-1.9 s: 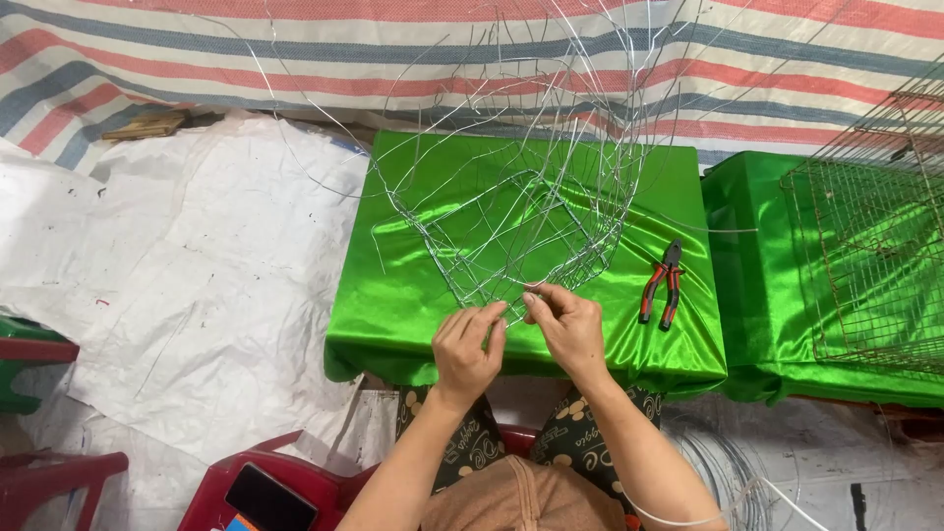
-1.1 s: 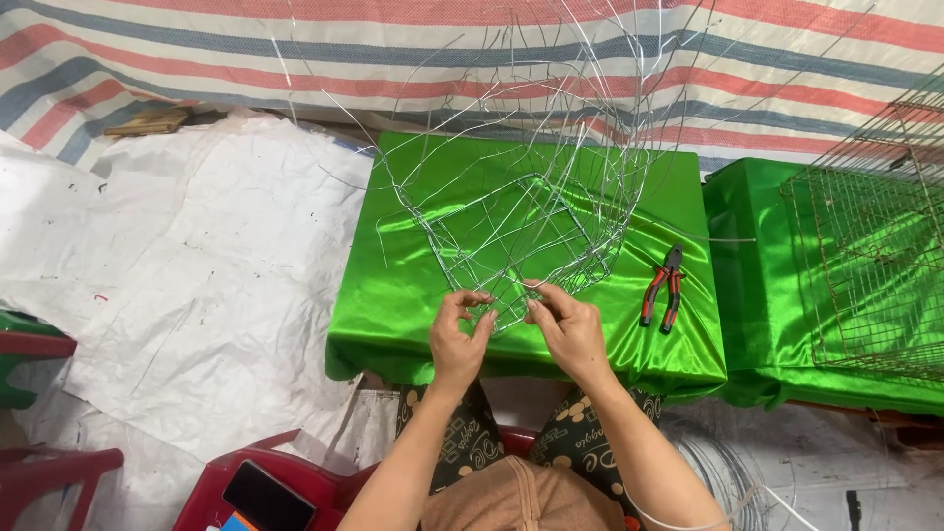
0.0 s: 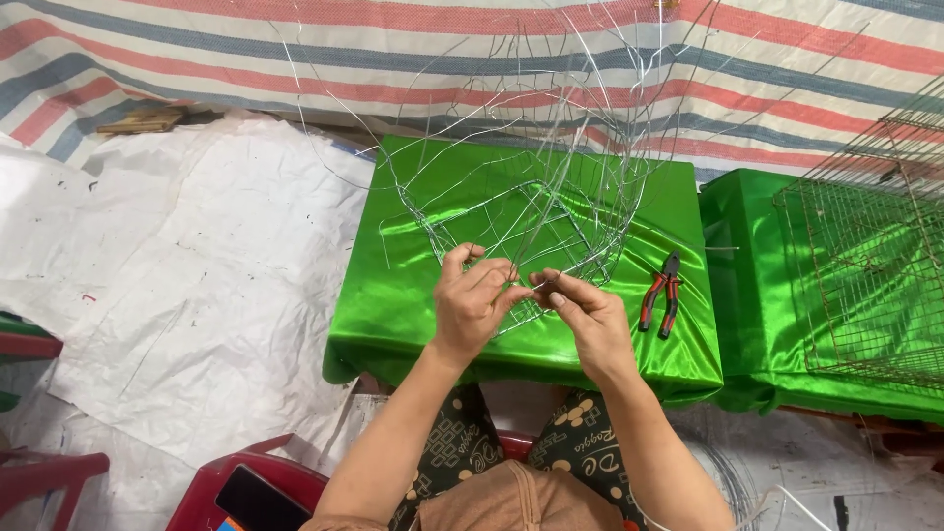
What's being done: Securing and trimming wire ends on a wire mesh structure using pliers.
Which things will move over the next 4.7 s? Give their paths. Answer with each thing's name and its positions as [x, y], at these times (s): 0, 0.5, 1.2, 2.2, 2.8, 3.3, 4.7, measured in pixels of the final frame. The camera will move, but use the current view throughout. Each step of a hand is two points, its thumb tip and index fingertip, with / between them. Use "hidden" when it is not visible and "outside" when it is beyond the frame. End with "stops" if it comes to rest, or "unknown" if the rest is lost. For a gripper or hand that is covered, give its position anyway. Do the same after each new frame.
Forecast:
left hand: [533, 291]/[513, 281] [523, 293]/[503, 286] [536, 292]/[514, 288] [512, 285]/[507, 282] [510, 289]/[509, 272] [479, 283]/[506, 257] [449, 258]/[427, 230]
right hand: [552, 297]/[546, 269] [555, 297]/[552, 271] [563, 279]/[565, 277] [497, 278]/[502, 288] [538, 284]/[535, 273] [509, 288]/[519, 284] [502, 291]/[502, 285]

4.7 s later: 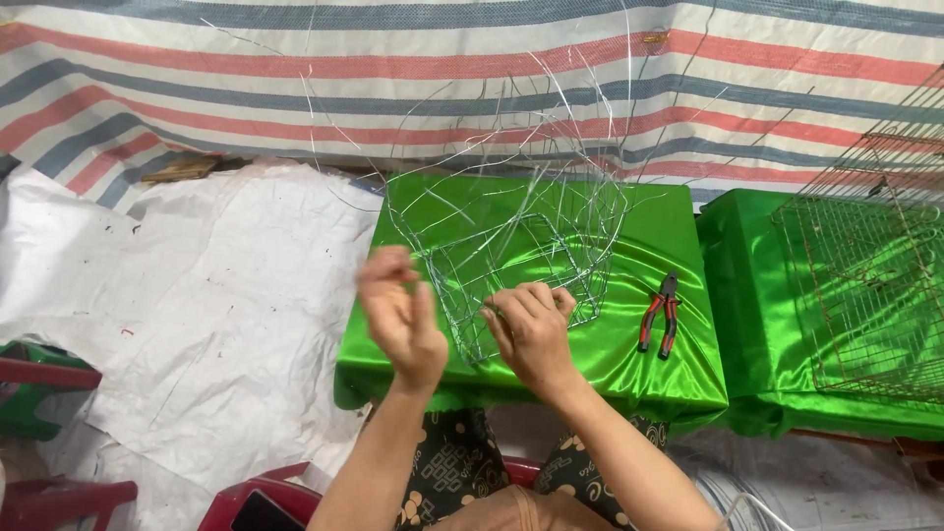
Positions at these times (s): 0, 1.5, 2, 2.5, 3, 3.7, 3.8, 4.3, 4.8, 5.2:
silver wire mesh basket: [512, 265] [519, 261] [511, 265] [506, 267] [473, 272] [461, 268] [461, 267] [459, 268] [459, 270] [448, 275]
left hand: [421, 277]/[401, 252] [478, 221]/[472, 212] [470, 230]/[456, 237] [380, 325]/[393, 306] [456, 329]/[430, 300] [475, 306]/[466, 293] [472, 306]/[466, 289] [473, 316]/[467, 284] [421, 340]/[417, 325] [452, 365]/[442, 343]
right hand: [485, 310]/[486, 304] [475, 307]/[479, 308] [463, 309]/[464, 310] [506, 306]/[493, 290] [500, 314]/[504, 297] [478, 303]/[484, 306] [476, 300]/[485, 304] [476, 308]/[480, 308] [473, 310]/[475, 301] [448, 304]/[459, 303]

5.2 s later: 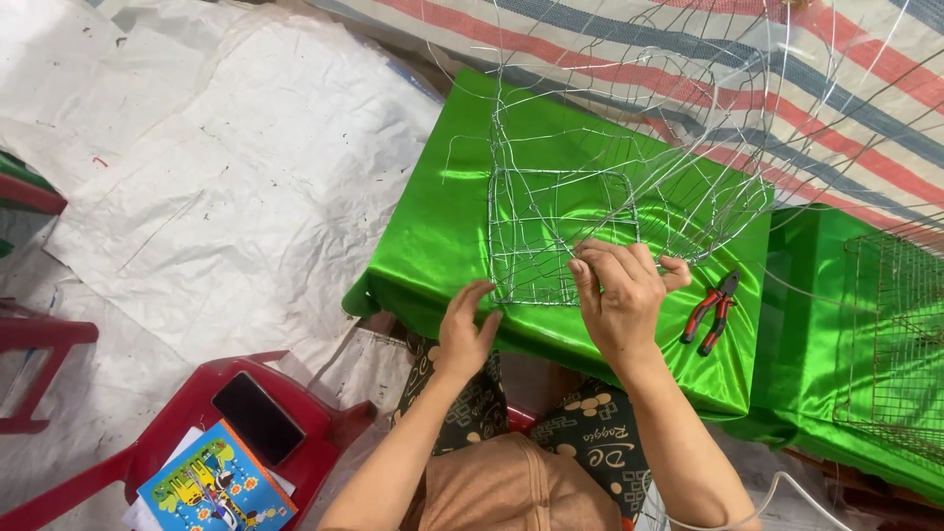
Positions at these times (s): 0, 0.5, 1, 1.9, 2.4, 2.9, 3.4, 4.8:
silver wire mesh basket: [572, 223] [574, 225] [575, 230] [587, 228] [604, 228] [628, 221] [633, 204] [625, 199]
red and black pliers: [714, 307] [714, 307] [714, 307] [714, 307] [714, 307] [713, 307] [718, 313] [678, 280]
left hand: [499, 310]/[493, 284] [500, 322]/[504, 298] [500, 319]/[499, 307] [603, 270]/[585, 253] [608, 263]/[582, 268] [601, 263]/[575, 270] stops
right hand: [569, 258]/[572, 259] [583, 262]/[581, 255] [601, 258]/[595, 258] [586, 267]/[585, 264] [697, 310]/[699, 298] [682, 326]/[697, 330] [709, 326]/[711, 328] [679, 304]/[669, 249]

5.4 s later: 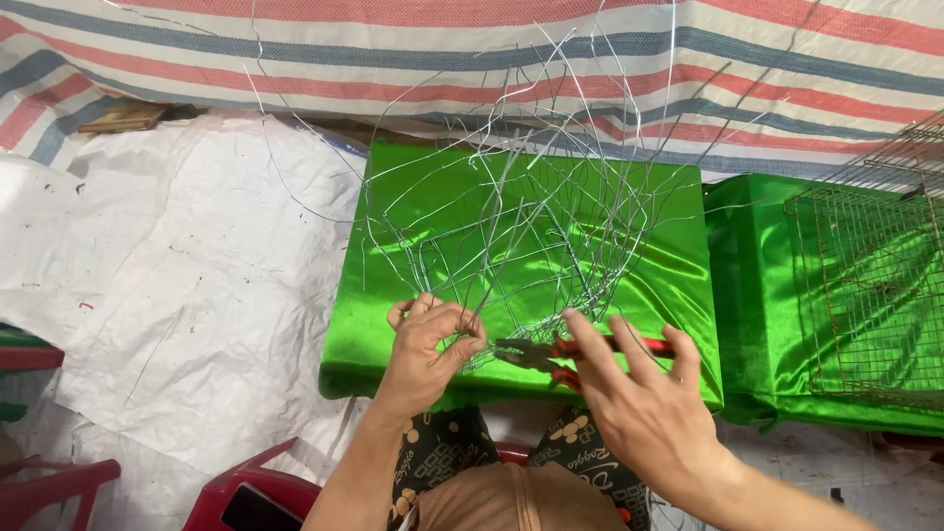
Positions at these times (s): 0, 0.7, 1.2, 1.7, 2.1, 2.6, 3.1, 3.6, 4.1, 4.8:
silver wire mesh basket: [501, 270] [522, 267] [534, 265] [527, 264] [529, 262] [530, 261] [533, 262] [536, 264] [538, 263] [544, 261]
red and black pliers: [566, 358] [514, 365] [512, 358] [510, 353] [514, 351] [513, 348] [516, 349] [536, 367] [528, 353] [520, 345]
left hand: [485, 341]/[483, 344] [490, 332]/[486, 333] [487, 327]/[483, 338] [487, 325]/[488, 338] [490, 318]/[492, 331] [492, 316]/[493, 331] [491, 312]/[494, 329] [489, 322]/[487, 331] [494, 315]/[501, 317] [495, 311]/[508, 310]
right hand: [594, 379]/[584, 354] [519, 391]/[510, 368] [510, 384]/[508, 359] [515, 361]/[515, 358] [513, 355]/[518, 355] [515, 348]/[523, 349] [525, 358]/[519, 346] [545, 374]/[547, 365] [536, 374]/[530, 351] [522, 368]/[523, 346]

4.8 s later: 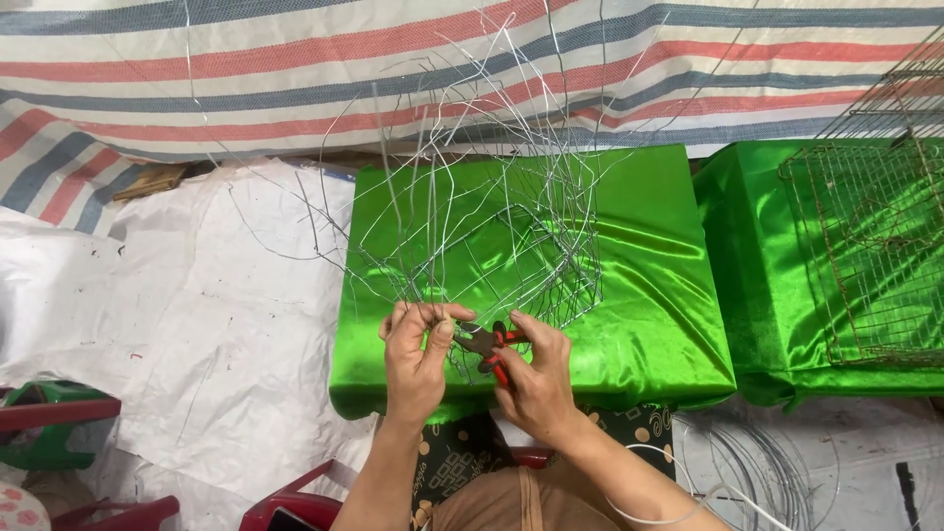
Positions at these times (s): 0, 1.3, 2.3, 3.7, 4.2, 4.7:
silver wire mesh basket: [494, 265] [494, 264] [485, 275] [480, 281] stops
red and black pliers: [494, 350] [493, 352] [508, 341] [524, 344] [530, 399] [518, 395]
left hand: [450, 321]/[468, 317] [444, 320]/[455, 323] [447, 316]/[457, 304] [456, 335]/[458, 347] [462, 335]/[473, 345] [466, 343]/[469, 351]
right hand: [503, 371]/[499, 350] [496, 356]/[500, 350] [544, 351]/[539, 347] [543, 351]/[558, 346] [548, 459]/[527, 452] [556, 443]/[543, 438]

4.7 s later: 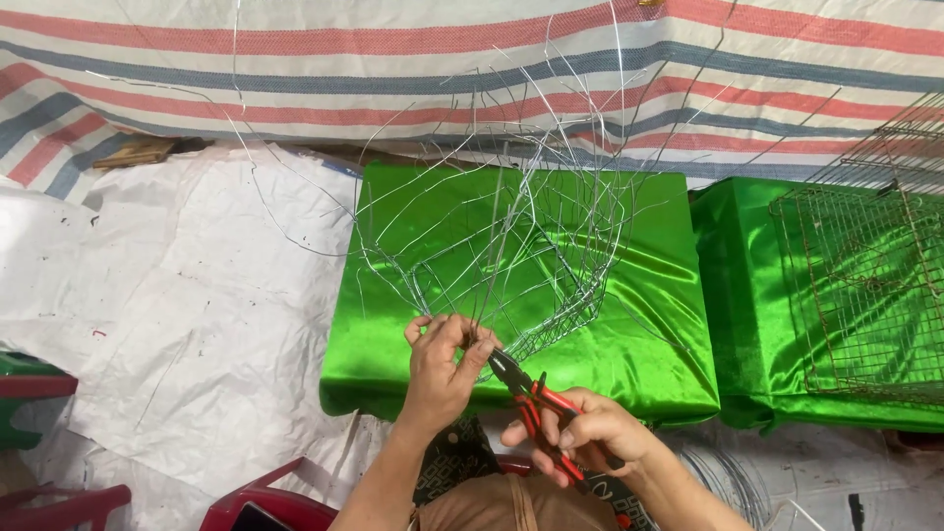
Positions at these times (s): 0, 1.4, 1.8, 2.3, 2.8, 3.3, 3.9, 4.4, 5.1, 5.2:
red and black pliers: [531, 398] [542, 382] [545, 372] [547, 364] [537, 354] [543, 353] [545, 377] [546, 366] [546, 383] [545, 381]
left hand: [488, 342]/[486, 350] [488, 361]/[486, 355] stops
right hand: [566, 448]/[554, 442] [579, 422]/[555, 403] [576, 423]/[563, 402] [589, 394]/[571, 385] [564, 382]/[562, 382] [571, 382]/[578, 391] [577, 422]/[553, 399] [580, 394]/[572, 395] [584, 404]/[577, 395] [585, 400]/[576, 392]

